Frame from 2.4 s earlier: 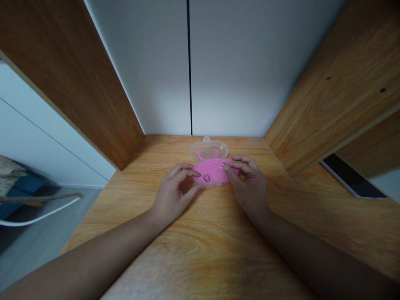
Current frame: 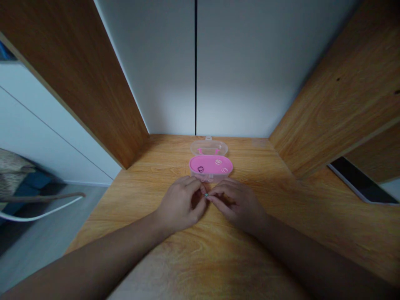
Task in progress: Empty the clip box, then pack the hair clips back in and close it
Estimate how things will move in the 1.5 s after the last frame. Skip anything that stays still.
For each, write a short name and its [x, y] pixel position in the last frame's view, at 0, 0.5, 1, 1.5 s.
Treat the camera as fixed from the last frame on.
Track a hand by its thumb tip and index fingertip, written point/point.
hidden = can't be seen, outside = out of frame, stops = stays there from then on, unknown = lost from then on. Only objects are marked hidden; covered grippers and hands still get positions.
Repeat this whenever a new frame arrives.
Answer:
small metallic ring-shaped clip: [206, 196] [203, 179] [202, 178] [207, 183]
left hand: [203, 199]/[204, 198] [203, 181]/[202, 186] [201, 179]/[200, 184] [206, 187]/[207, 188]
right hand: [209, 197]/[211, 200] [220, 181]/[221, 178] [224, 176]/[226, 173] [219, 186]/[218, 185]

